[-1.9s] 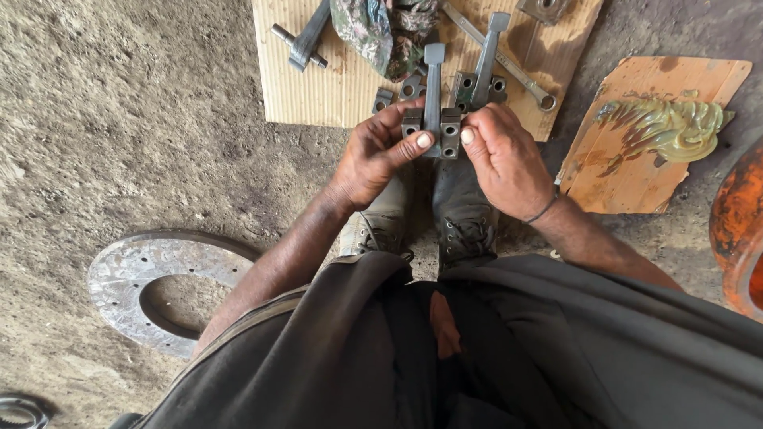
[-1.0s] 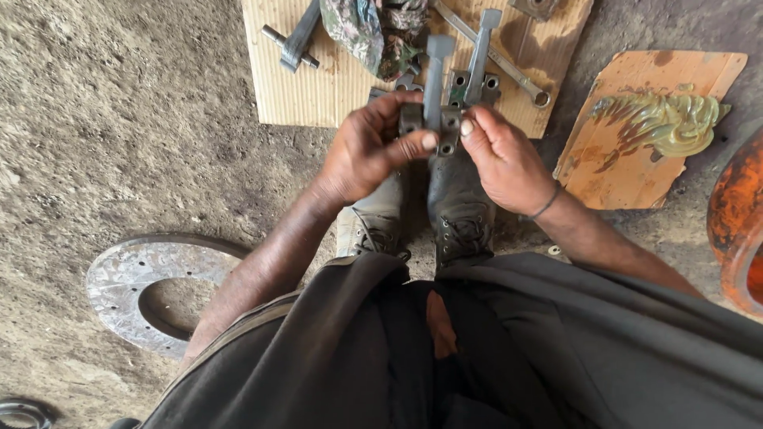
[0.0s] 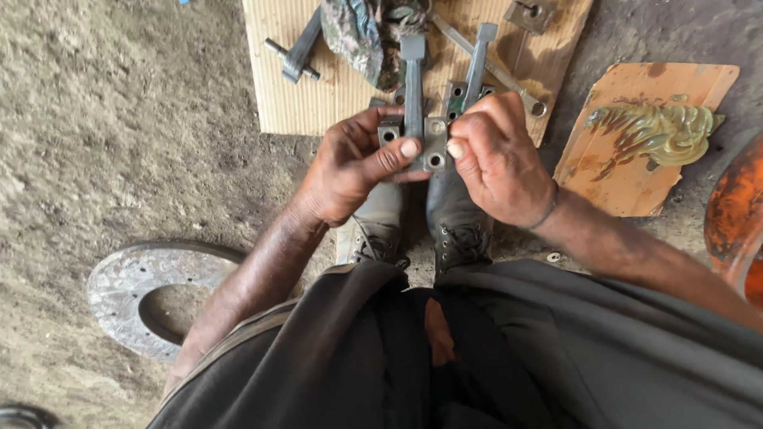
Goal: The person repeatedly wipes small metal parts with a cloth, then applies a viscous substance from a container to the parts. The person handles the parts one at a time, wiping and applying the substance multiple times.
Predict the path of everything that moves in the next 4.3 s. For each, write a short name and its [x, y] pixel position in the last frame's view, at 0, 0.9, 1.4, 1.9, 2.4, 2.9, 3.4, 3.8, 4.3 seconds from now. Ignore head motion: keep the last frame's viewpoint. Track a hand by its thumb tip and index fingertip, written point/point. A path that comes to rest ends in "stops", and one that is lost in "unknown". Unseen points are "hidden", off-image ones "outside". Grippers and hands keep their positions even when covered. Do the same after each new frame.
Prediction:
metal lever with pivot blocks: [414, 124] [329, 106] [356, 83] [361, 94] [364, 111] [391, 124] [385, 125] [369, 125] [359, 53]
camouflage cloth rag: [367, 36] [367, 36] [367, 36] [367, 36] [367, 36] [367, 36] [367, 36] outside [410, 110]
left hand: [410, 147]/[414, 124] [323, 128]/[337, 100] [361, 110]/[356, 77] [361, 118]/[362, 88] [365, 133]/[366, 104] [391, 151]/[392, 121] [386, 151]/[386, 118] [376, 149]/[375, 122] [368, 110]/[367, 76]
right hand: [448, 142]/[458, 138] [429, 76]/[392, 72] [439, 141]/[420, 90] [461, 140]/[442, 119] [594, 117]/[623, 59] [652, 81]/[675, 61] [538, 61]/[549, 21] outside [440, 121]/[430, 94]

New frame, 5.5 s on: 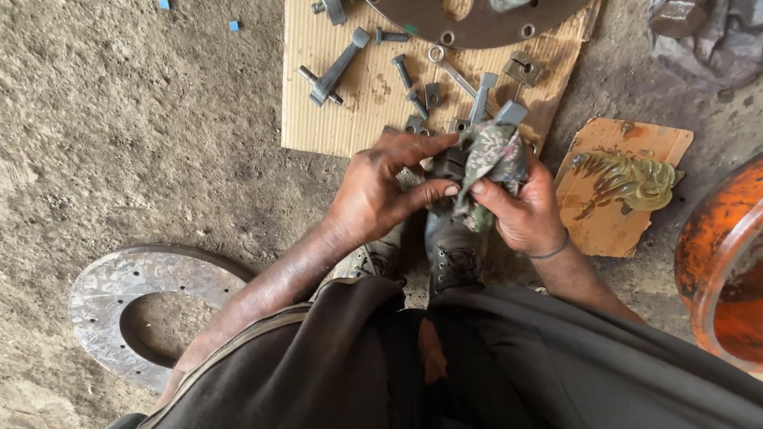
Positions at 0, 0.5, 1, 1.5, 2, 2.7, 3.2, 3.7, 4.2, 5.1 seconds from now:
metal lever with pivot blocks: [465, 157] [472, 167] [471, 172] [473, 179] [466, 163] [379, 95] [385, 103] [386, 95] stops
camouflage cloth rag: [494, 164] [509, 172] [495, 182] [492, 195] [484, 184] [399, 133] [446, 129] [526, 119] [407, 190] [383, 174]
left hand: [450, 194]/[450, 142] [457, 198]/[443, 161] [455, 210]/[460, 158] [459, 219]/[468, 167] [449, 193]/[451, 149] [371, 112]/[366, 111] [367, 109]/[355, 102] [393, 144]/[401, 127] [384, 163]/[426, 182] [386, 136]/[397, 124]
right hand: [477, 186]/[480, 150] [482, 201]/[500, 150] [500, 195]/[487, 161] [506, 187]/[478, 170] [484, 178]/[473, 147] [381, 114]/[393, 88] [461, 101]/[460, 87] [554, 131]/[523, 99] [396, 202]/[414, 160] [430, 192]/[415, 134]

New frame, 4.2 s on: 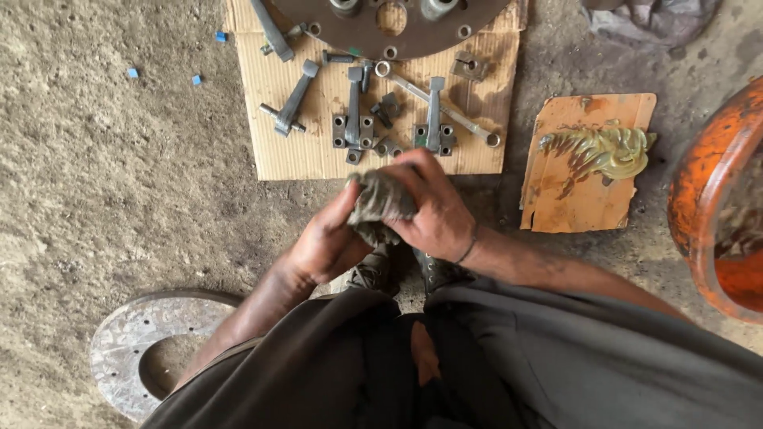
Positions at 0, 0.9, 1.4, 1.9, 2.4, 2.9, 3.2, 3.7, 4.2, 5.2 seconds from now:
camouflage cloth rag: [381, 205] [355, 194] [446, 131] [315, 186] [312, 177] [398, 143] [374, 193] [372, 193] [377, 207] [311, 186]
slotted metal block: hidden hidden hidden hidden hidden [415, 177] [396, 200] [390, 189] [399, 204] [461, 97]
left hand: [349, 185]/[399, 194] [347, 159]/[364, 144] [369, 153]/[431, 143] [295, 145]/[319, 152] [309, 199]/[298, 141] [398, 195]/[376, 112] [377, 183]/[375, 160] [383, 172]/[385, 159] [385, 188]/[390, 174] [301, 162]/[308, 160]
right hand: [371, 218]/[381, 176] [393, 205]/[375, 152] [450, 91]/[430, 104] outside outside [448, 153]/[429, 147] [412, 199]/[393, 195] [387, 209]/[387, 155] [400, 230]/[402, 183] outside

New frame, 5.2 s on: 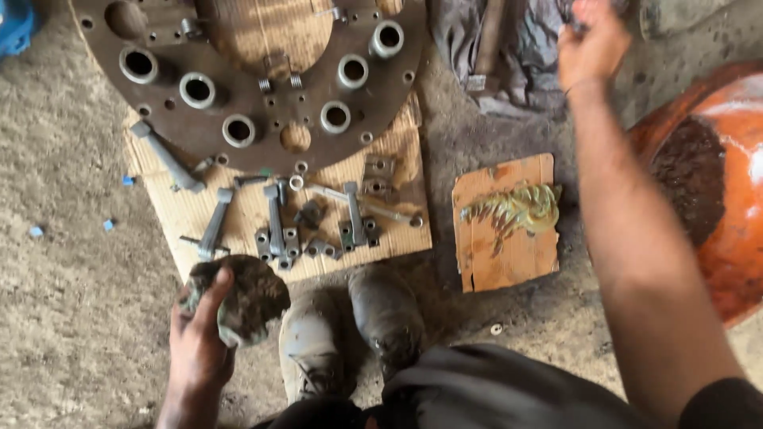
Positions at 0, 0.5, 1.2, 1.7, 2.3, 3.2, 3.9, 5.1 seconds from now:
camouflage cloth rag: [241, 298] [260, 306] [293, 312] [206, 312] [308, 307] [238, 288] [252, 290] [283, 315]
slotted metal block: [579, 17] outside [341, 266] [361, 216] [345, 273] [368, 165] stops
left hand: [224, 280]/[235, 270] [254, 299]/[258, 281] [315, 291]/[311, 259] [182, 279]/[226, 250] [332, 299]/[314, 272] [250, 275]/[240, 267] [253, 291]/[253, 278] [277, 299]/[308, 265]
right hand: [568, 15]/[577, 0] outside [342, 272]/[322, 276] [355, 258]/[336, 225] [342, 300]/[329, 272] unknown

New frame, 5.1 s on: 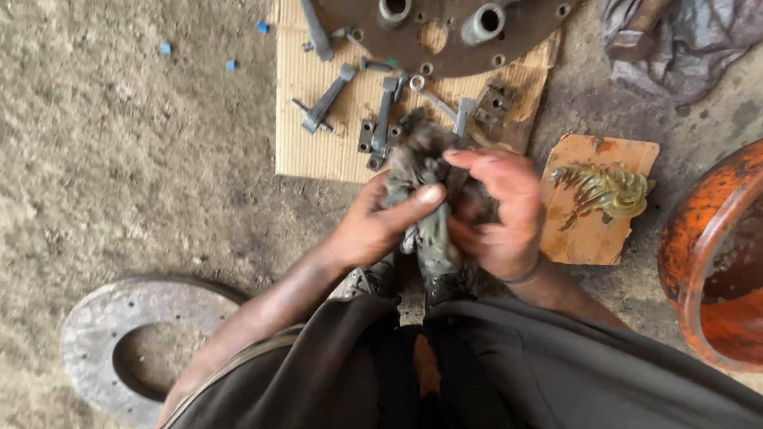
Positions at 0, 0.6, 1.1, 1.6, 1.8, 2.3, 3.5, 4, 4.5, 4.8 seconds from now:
camouflage cloth rag: [423, 197] [418, 197] [416, 214] [368, 114] [384, 79] [361, 82] stops
slotted metal block: [459, 185] [459, 197] [458, 194] [491, 178] [504, 165] [476, 176] [457, 189] [457, 192] [469, 177] [470, 181]
left hand: [421, 180]/[440, 166] [440, 192]/[436, 179] [428, 171]/[441, 180] [391, 107]/[367, 80] [413, 107]/[363, 27] [463, 181]/[468, 154] [431, 194]/[465, 188] [434, 196]/[465, 193] [443, 175]/[450, 170] [444, 182]/[453, 175]
right hand: [441, 202]/[489, 157] [445, 211]/[452, 163] [449, 224]/[464, 166] [479, 215]/[499, 151] [501, 203]/[525, 136] [477, 207]/[508, 138] [455, 221]/[463, 206] [449, 229]/[456, 210] [481, 193]/[483, 159] [478, 192]/[480, 163]

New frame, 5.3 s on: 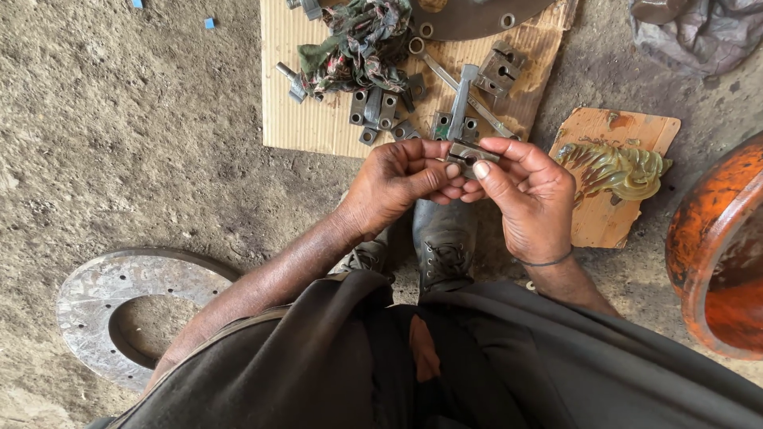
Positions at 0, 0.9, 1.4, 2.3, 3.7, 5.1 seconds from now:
slotted metal block: [472, 158] [465, 156] [432, 156] [451, 161] [451, 175] [441, 162]
left hand: [443, 164]/[451, 148] [438, 158]/[449, 142] [421, 158]/[429, 141] [435, 155]/[448, 153] [437, 164]/[442, 173] [430, 163]/[439, 156]
right hand: [485, 168]/[484, 141] [485, 171]/[480, 139] [582, 171]/[614, 142] [487, 207]/[472, 173] [476, 184]/[467, 174] [569, 177]/[585, 134]

